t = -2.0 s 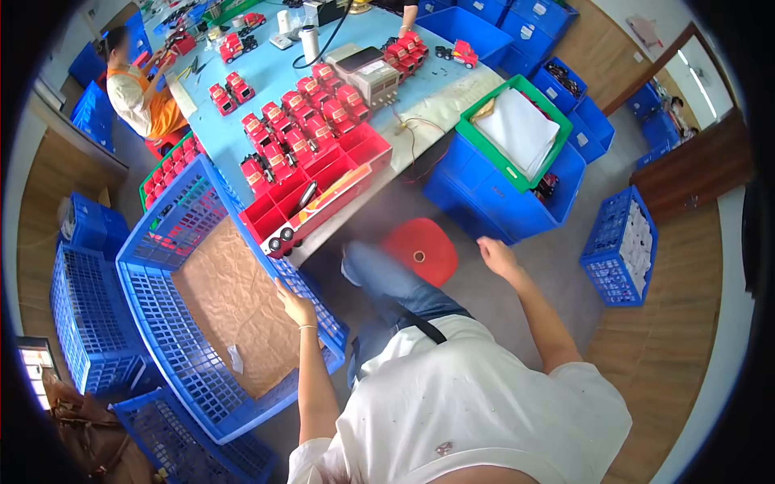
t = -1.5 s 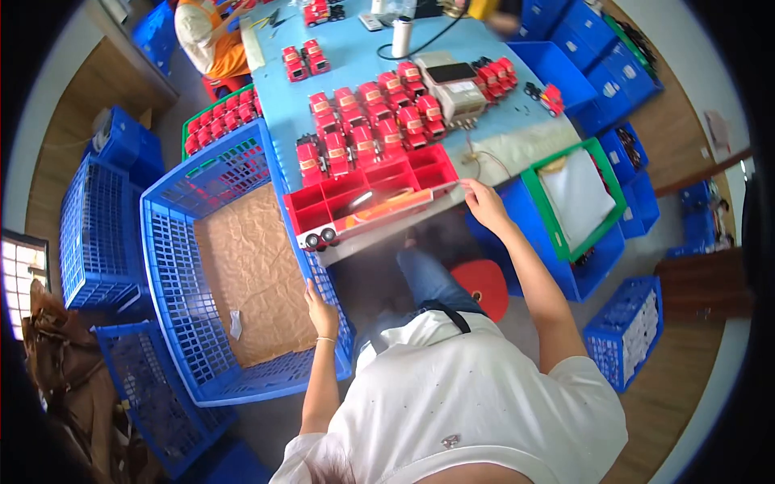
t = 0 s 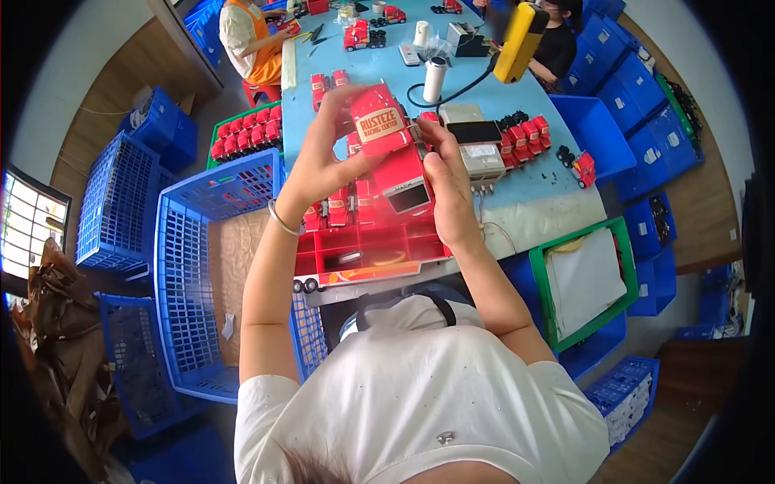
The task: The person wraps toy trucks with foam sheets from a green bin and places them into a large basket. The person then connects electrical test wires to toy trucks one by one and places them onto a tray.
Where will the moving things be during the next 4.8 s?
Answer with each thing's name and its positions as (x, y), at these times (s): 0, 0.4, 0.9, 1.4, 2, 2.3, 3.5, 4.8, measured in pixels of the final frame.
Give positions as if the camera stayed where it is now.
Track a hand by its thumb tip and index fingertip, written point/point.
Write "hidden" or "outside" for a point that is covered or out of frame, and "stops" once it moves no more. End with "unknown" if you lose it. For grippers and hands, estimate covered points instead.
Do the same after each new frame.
red toy truck: (390, 151) (408, 170) (424, 181) (514, 234) (557, 290) (574, 282) (581, 206) (285, 207)
white foam sheet: (585, 282) (585, 282) (585, 282) (585, 282) (585, 277) (588, 275) (566, 211) (285, 202)
left hand: (386, 156)/(365, 89) (432, 180)/(402, 106) (430, 193)/(413, 145) (511, 210)/(515, 208) (568, 285)/(562, 277) (580, 276)/(583, 263) (578, 232)/(564, 196) (282, 207)/(287, 209)
right hand: (430, 153)/(419, 121) (443, 191)/(442, 149) (432, 252)/(457, 191) (609, 226)/(613, 220) (609, 274)/(620, 272) (592, 279)/(599, 267) (569, 243)/(558, 213) (350, 136)/(357, 117)

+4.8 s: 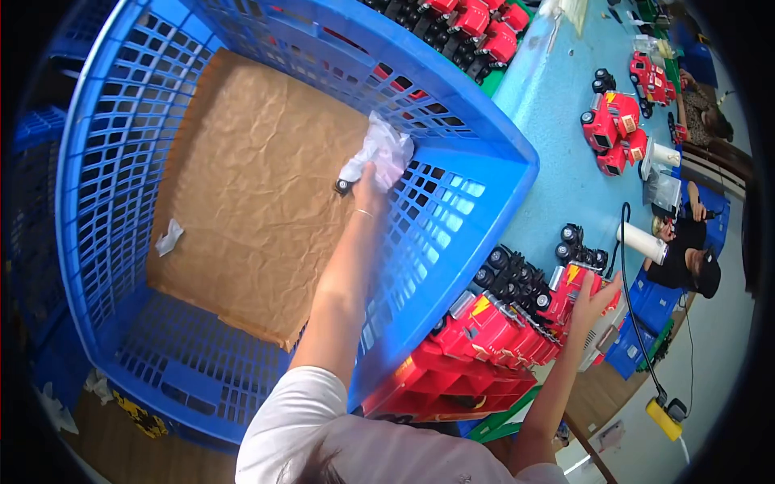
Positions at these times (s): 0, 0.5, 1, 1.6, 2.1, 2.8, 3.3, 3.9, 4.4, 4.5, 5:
red toy truck: (573, 288) (566, 284) (566, 283) (603, 352) outside outside outside outside (529, 442) (518, 426) (518, 420)
left hand: (372, 160)/(368, 156) (413, 242)/(402, 214) (466, 280)/(474, 218) (575, 417)/(645, 400) unknown
right hand: (593, 274)/(619, 271) (587, 278)/(605, 271) (590, 284)/(607, 278) (629, 381)/(650, 365) outside outside outside outside (548, 424)/(553, 425) (543, 418)/(547, 421) (535, 431)/(546, 428)

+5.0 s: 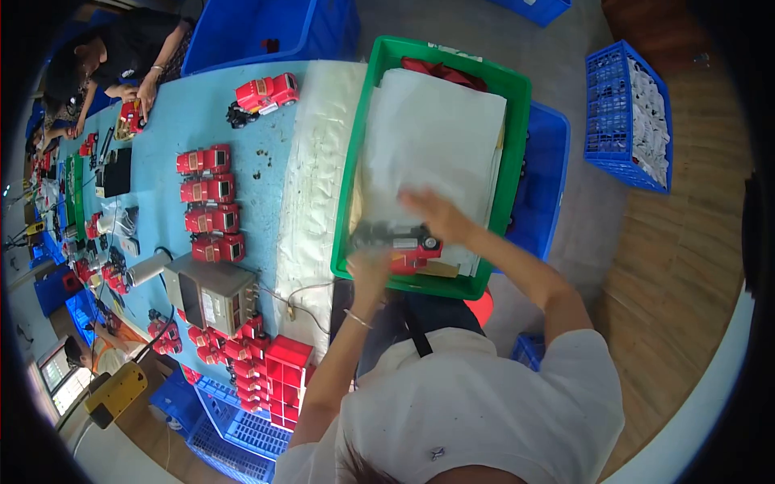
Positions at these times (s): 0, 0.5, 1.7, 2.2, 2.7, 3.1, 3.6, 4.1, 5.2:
red toy truck: (403, 246) hidden (225, 467) (246, 422) (265, 365) (257, 392) (262, 475) hidden hidden
red toy truck: (211, 351) (211, 351) (211, 351) (211, 351) (209, 342) (209, 352) (214, 452) (216, 465) (207, 427)
white foam sheet: (426, 169) (393, 260) (230, 473) (246, 424) (269, 368) (261, 393) (264, 475) hidden hidden
left hand: (387, 256)/(370, 247) (391, 278)/(397, 274) (249, 477)/(229, 457) (253, 425)/(255, 423) (268, 371)/(272, 366) (257, 390)/(265, 392) (235, 464)/(211, 468) (218, 478)/(194, 472) outside
right hand: (420, 217)/(401, 203) (404, 255)/(399, 224) (245, 467)/(226, 443) (230, 430)/(218, 420) (203, 346)/(190, 335) (205, 355)/(187, 349) (218, 454)/(200, 446) outside/(195, 466) (227, 454)/(214, 449)

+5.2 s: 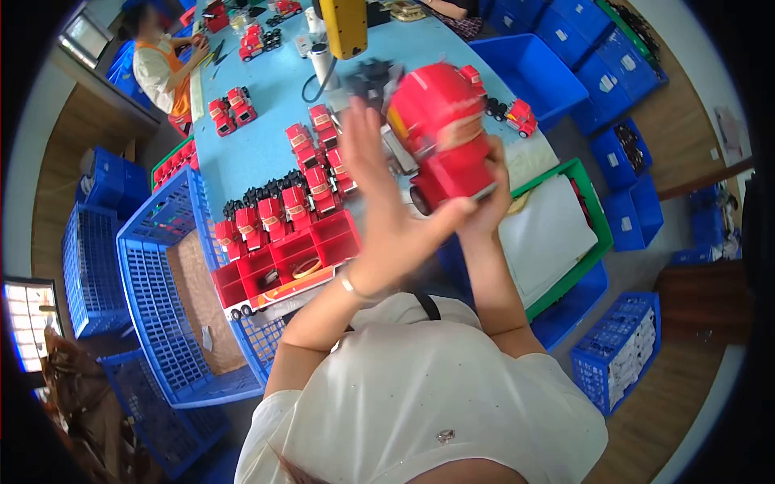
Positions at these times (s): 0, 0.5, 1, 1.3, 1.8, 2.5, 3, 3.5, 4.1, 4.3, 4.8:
red toy truck: (434, 133) (495, 215) (525, 252) (525, 251) (524, 237) (520, 203) (223, 225) (160, 236) (215, 228) (201, 226) (128, 207)
red toy truck: (302, 143) (302, 143) (302, 143) (302, 143) (302, 143) (302, 143) (302, 143) (303, 142) (305, 140) (308, 138) (180, 175)
white foam sheet: (545, 240) (545, 240) (545, 233) (538, 230) (498, 265) (510, 224) (238, 214) (166, 235) (215, 227) (201, 225) (128, 206)
left hand: (469, 200)/(352, 110) (466, 172)/(481, 181) (523, 251)/(518, 245) (518, 245)/(510, 233) (489, 274)/(489, 273) (502, 235)/(495, 213) (243, 280)/(221, 229) (169, 247)/(170, 242) (219, 230)/(228, 230) (208, 226)/(218, 226) (173, 195)/(154, 175)
right hand: (490, 154)/(469, 138) (548, 184)/(550, 181) (574, 226)/(587, 223) (554, 227)/(567, 217) (513, 281)/(513, 268) (509, 248)/(509, 222) (303, 256)/(279, 220) (206, 176)/(206, 152) (292, 140)/(295, 123) (293, 136)/(303, 123) (180, 181)/(183, 155)

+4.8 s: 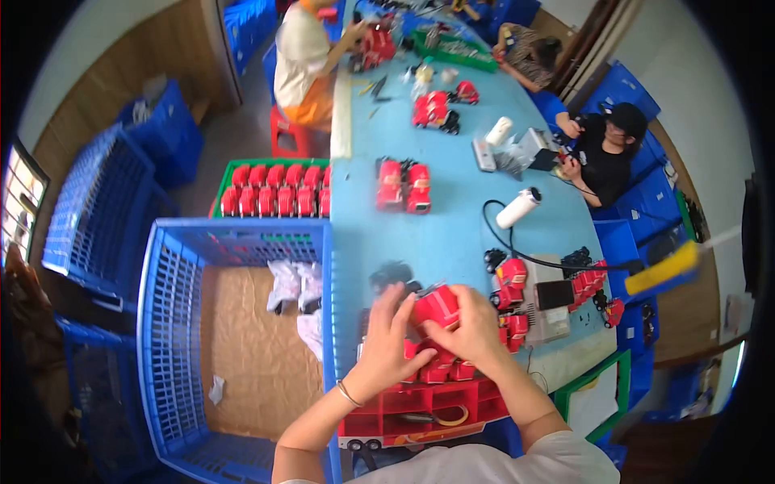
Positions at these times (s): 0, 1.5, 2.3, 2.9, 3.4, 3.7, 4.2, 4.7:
red toy truck: (430, 307) (656, 390) (621, 437) (571, 417) (590, 413) (603, 409) (628, 401) (592, 394)
white foam sheet: (589, 403) (589, 403) (589, 403) (588, 399) (588, 418) (560, 417) (624, 404) (583, 409)
left hand: (414, 335)/(396, 287) (659, 422)/(676, 405) (628, 414)/(630, 413) (575, 421)/(574, 408) (619, 416)/(619, 411) (571, 425)/(570, 423) (627, 413)/(621, 397) (572, 455)/(575, 414)
right hand: (433, 318)/(456, 287) (662, 396)/(658, 381) (659, 420)/(654, 416) (604, 400)/(615, 399) (582, 441)/(584, 433) (579, 421)/(584, 411) (626, 424)/(623, 406) (567, 445)/(570, 405)

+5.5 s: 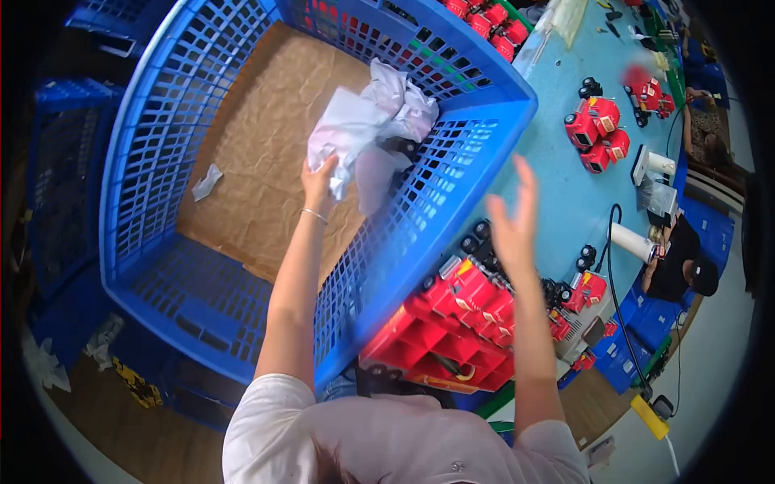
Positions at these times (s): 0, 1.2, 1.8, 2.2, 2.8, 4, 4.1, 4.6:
red toy truck: (586, 286) (609, 323) (586, 462) outside outside (510, 436) (509, 424) (523, 429)
white foam sheet: (344, 133) (506, 270) hidden hidden hidden hidden hidden hidden
left hand: (336, 156)/(325, 148) (542, 290)/(573, 240) (580, 475)/(617, 461) outside outside (521, 442)/(519, 436) (517, 430)/(521, 422) (532, 432)/(542, 424)
right hand: (492, 195)/(520, 160) (617, 326)/(631, 313) (590, 477)/(607, 458) outside outside (530, 432)/(534, 430) (526, 419)/(530, 422) (521, 417)/(531, 416)

